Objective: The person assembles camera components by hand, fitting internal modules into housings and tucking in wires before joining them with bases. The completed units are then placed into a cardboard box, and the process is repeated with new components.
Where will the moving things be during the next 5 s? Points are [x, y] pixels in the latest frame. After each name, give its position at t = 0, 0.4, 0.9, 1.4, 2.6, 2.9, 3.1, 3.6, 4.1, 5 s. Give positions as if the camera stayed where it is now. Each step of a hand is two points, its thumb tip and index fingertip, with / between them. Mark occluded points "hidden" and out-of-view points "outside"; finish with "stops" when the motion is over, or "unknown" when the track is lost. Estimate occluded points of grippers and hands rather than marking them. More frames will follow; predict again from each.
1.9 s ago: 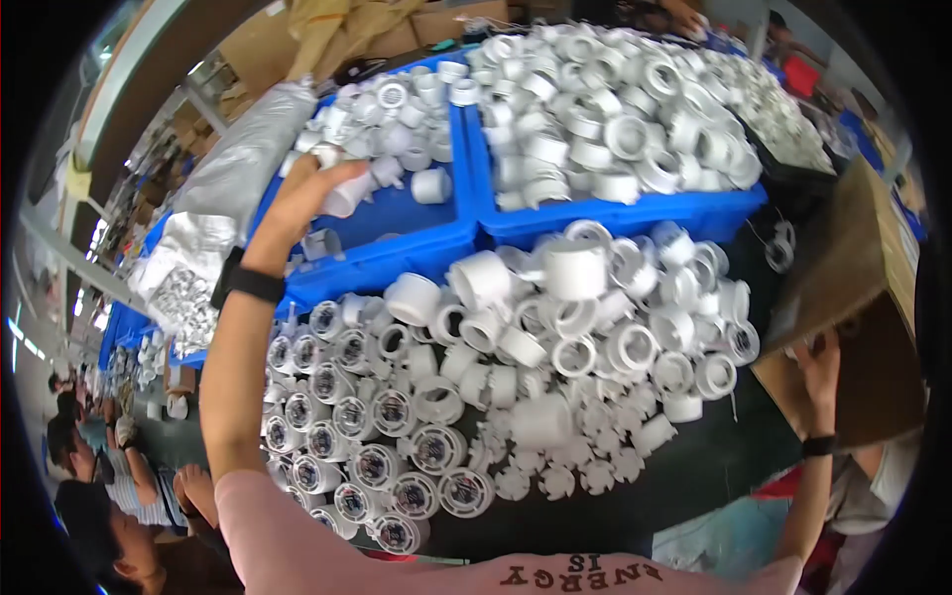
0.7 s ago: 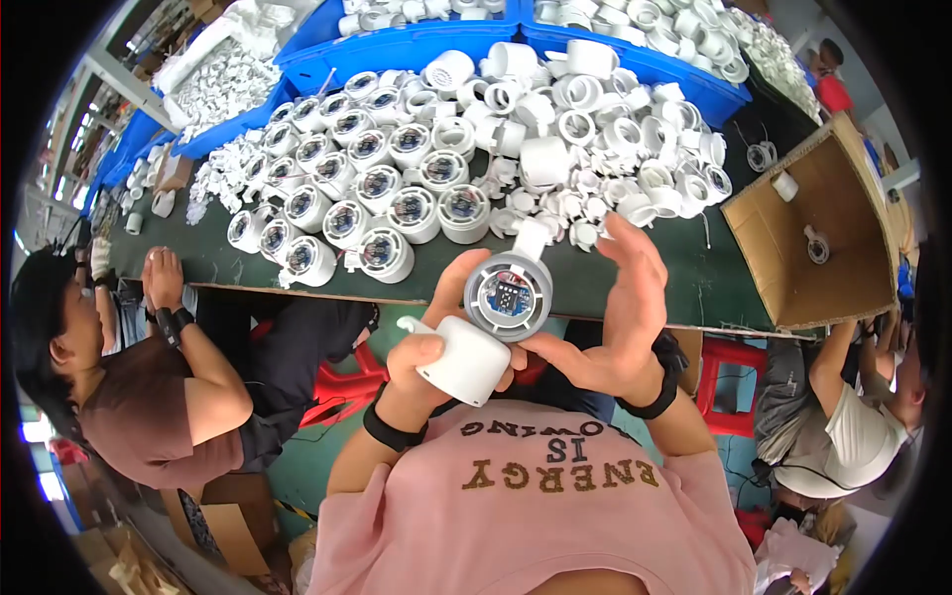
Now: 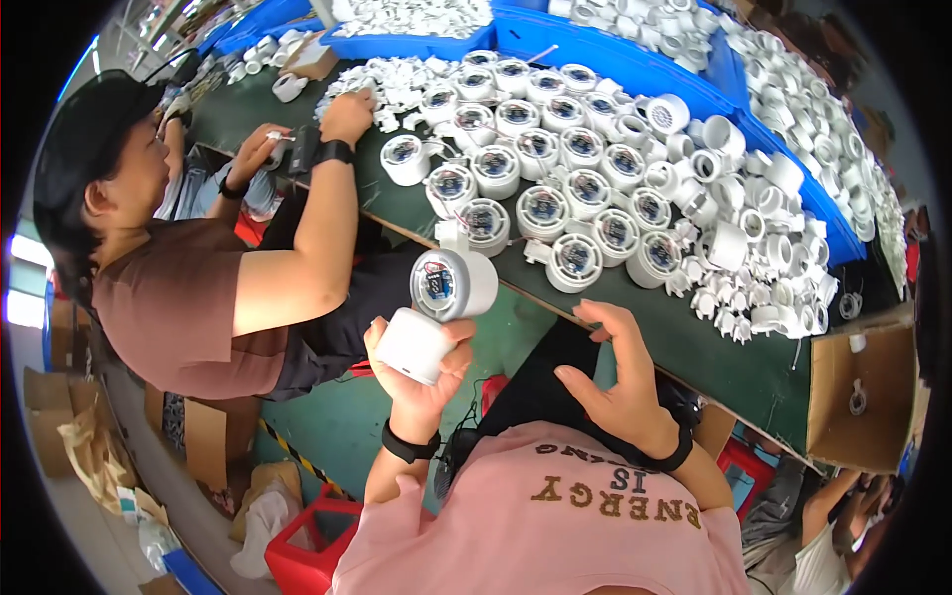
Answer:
white housing with grille: [415, 347] [417, 363] [425, 372] [353, 255] [651, 335] [657, 317] [647, 314] [654, 315] [665, 320] [486, 399]
assembled unit with grey rim: [452, 284] [437, 292] [438, 301] [364, 211] hidden hidden hidden hidden hidden hidden
white housing with hinge tab: [857, 342] [857, 342] [857, 342] [857, 342] [857, 342] [852, 351] [852, 343] [854, 383] [856, 394] [393, 167]
round wired module with bracket: [857, 400] [857, 400] [857, 400] [857, 400] [857, 400] [857, 400] [857, 400] [846, 409] [833, 419] [715, 340]
left hand: [367, 321]/[422, 296] [359, 350]/[403, 277] [405, 385]/[404, 286] [316, 235]/[341, 209] [660, 306]/[660, 300] [670, 299]/[660, 289] [667, 297]/[653, 287] [668, 294]/[660, 291] [677, 302]/[671, 295] [488, 386]/[511, 368]
right hand: [565, 369]/[588, 306] [505, 322]/[506, 251] [454, 259]/[442, 228] [458, 292]/[447, 254] [855, 362]/[854, 359] [852, 330]/[857, 339] [853, 336]/[856, 348] [848, 371]/[858, 386] [847, 400]/[858, 402] [392, 173]/[403, 143]

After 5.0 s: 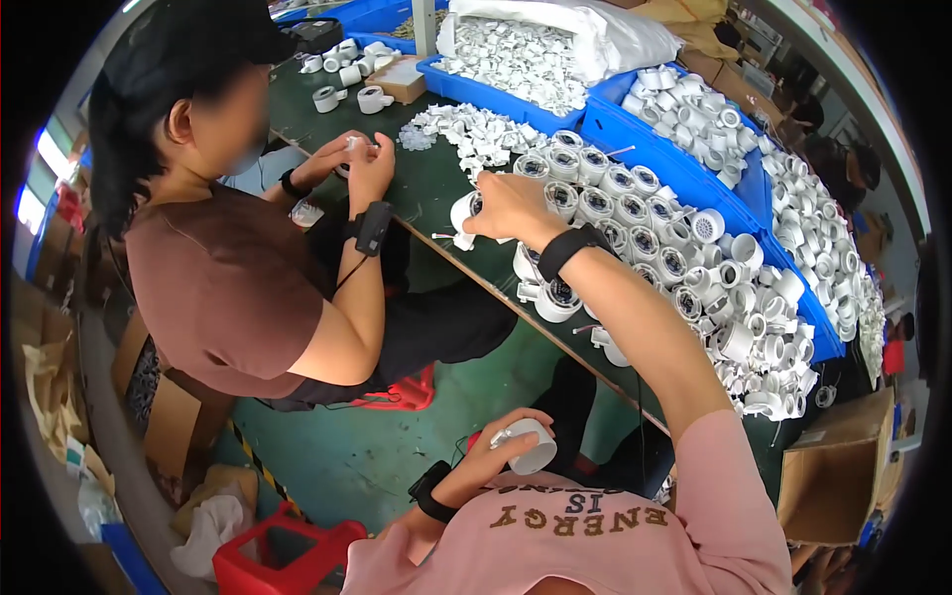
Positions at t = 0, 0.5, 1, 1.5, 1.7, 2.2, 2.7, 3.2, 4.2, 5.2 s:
white housing with grille: [527, 446] [538, 398] [628, 428] [674, 419] [665, 426] [686, 414] [679, 421] [693, 415] [560, 414] [605, 383]
white housing with hinge tab: [470, 217] [594, 302] [697, 424] [731, 380] [742, 365] [763, 330] hidden hidden hidden hidden
round wired module with bracket: [723, 409] [572, 296] [697, 437] [733, 414] [745, 405] [768, 387] [742, 335] [738, 374] [586, 355] [533, 255]
left hand: [536, 434]/[549, 422] [531, 385]/[539, 317] [627, 383]/[660, 389] [686, 382]/[690, 389] [680, 383]/[682, 407] [713, 383]/[719, 376] [697, 386]/[700, 388] [728, 371]/[721, 337] [570, 375]/[567, 322] [576, 317]/[622, 355]
right hand: [475, 224]/[488, 198] [570, 226]/[557, 226] [689, 430]/[700, 397] [722, 376]/[720, 345] [719, 376]/[716, 361] [753, 397]/[772, 365] [729, 341]/[750, 318] [736, 394]/[755, 346] [594, 392]/[608, 334] [709, 208]/[705, 222]

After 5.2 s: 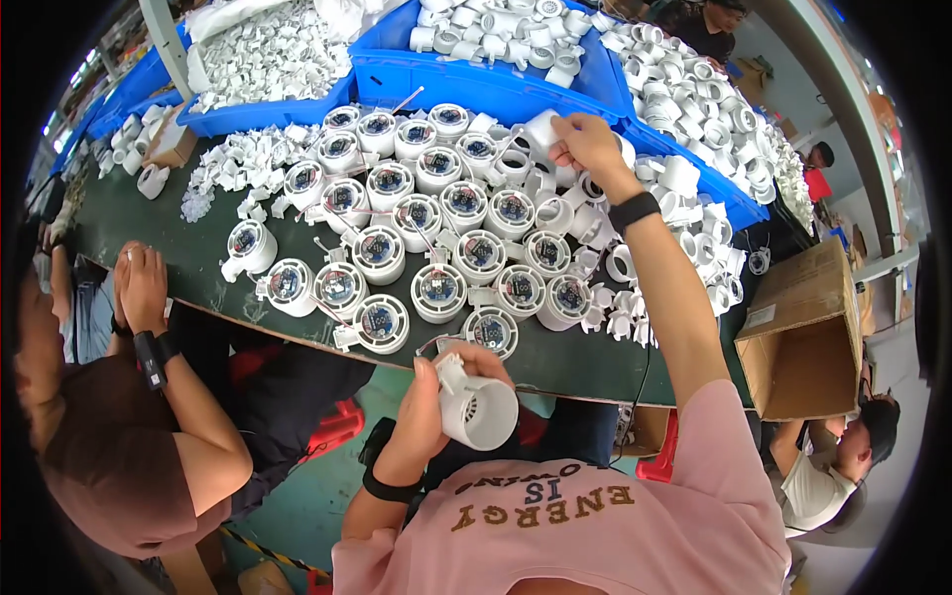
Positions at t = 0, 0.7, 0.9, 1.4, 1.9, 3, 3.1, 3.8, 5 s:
white housing with grille: [478, 409] [531, 443] [538, 409] [462, 229] [454, 208] hidden hidden hidden [518, 229]
white housing with grille: [544, 132] [606, 172] [606, 172] hidden hidden hidden hidden hidden hidden
large cardboard box: [800, 335] [800, 335] [800, 335] [797, 339] [796, 365] [568, 573] [559, 572] outside hidden
left hand: [406, 355]/[490, 358] [527, 402]/[546, 413] [521, 380]/[543, 386] [421, 178]/[426, 181] [423, 151]/[419, 155] [598, 461]/[608, 449] [600, 460]/[610, 449] [613, 494]/[624, 481] [594, 394]/[608, 381]
right hand: [552, 120]/[553, 136] [628, 240]/[629, 220] [590, 436]/[588, 384] [817, 409]/[834, 425] [797, 433]/[799, 426] [538, 586]/[535, 582] [531, 585]/[528, 581] outside [776, 401]/[772, 393]

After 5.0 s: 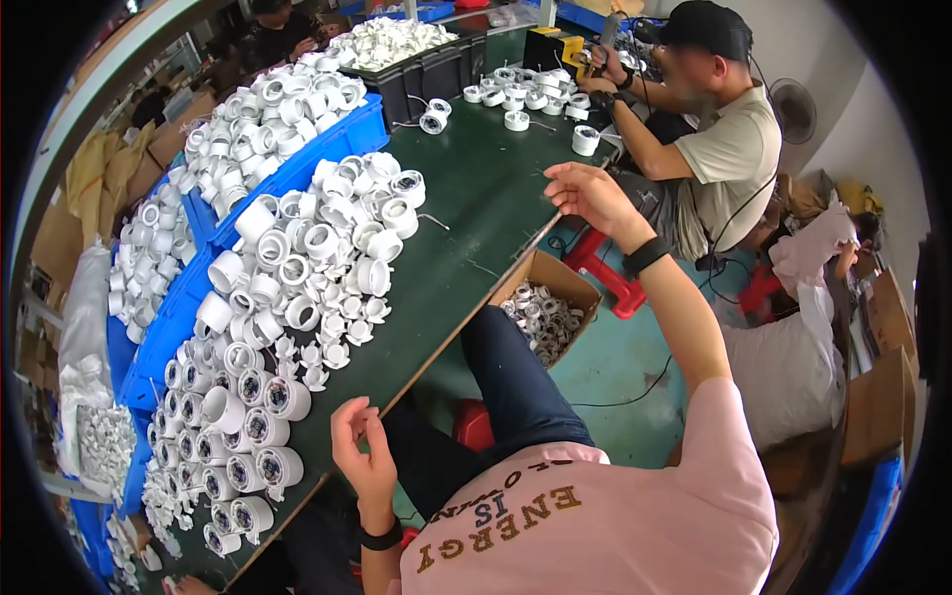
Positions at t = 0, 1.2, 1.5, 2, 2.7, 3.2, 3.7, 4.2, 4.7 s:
round wired circuit module: [586, 140] [530, 147] [516, 150] [528, 157] [528, 157] [470, 184] [470, 297] [413, 405] [395, 355]
small white fan impeller: hidden hidden hidden hidden hidden [380, 310] [380, 310] [382, 309] [417, 334]
bunch of wired circuit modules: [518, 97] [518, 97] [518, 97] [500, 94] [434, 119] [394, 144] stops
left hand: [369, 419]/[364, 402] [324, 399]/[321, 389] [355, 383]/[353, 376] [391, 365]/[389, 358] [397, 352]/[394, 345] [409, 360]/[403, 350] [388, 361]/[420, 348] [359, 398]/[387, 391] [382, 347]/[376, 336]
right hand: [564, 174]/[551, 175] [537, 146]/[539, 156] [509, 162]/[509, 154] [503, 95]/[504, 86] [431, 125]/[454, 110] [461, 199]/[481, 184] [442, 269]/[425, 271] [391, 312]/[377, 298] [434, 340]/[397, 316]

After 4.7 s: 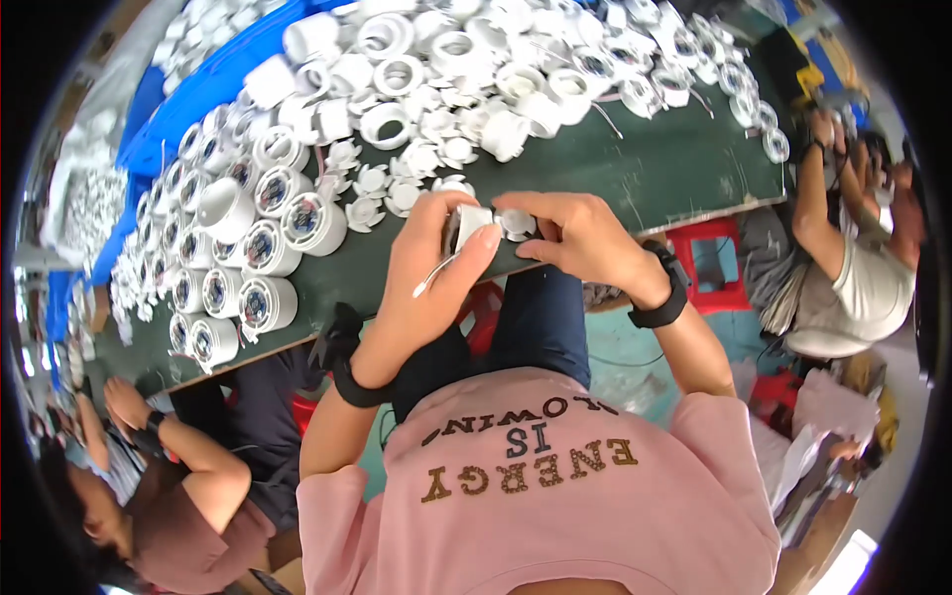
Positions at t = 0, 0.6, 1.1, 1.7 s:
round wired circuit module: [473, 229] [491, 193] [497, 196] [479, 203]
small white fan impeller: [515, 223] [490, 216] [483, 217] hidden
left hand: [480, 232]/[475, 208] [513, 187]/[501, 175] [513, 192]/[505, 177] [520, 211]/[512, 200]
right hand: [532, 246]/[510, 194] [568, 202]/[570, 183] [568, 205]/[567, 193] [568, 168]/[566, 147]

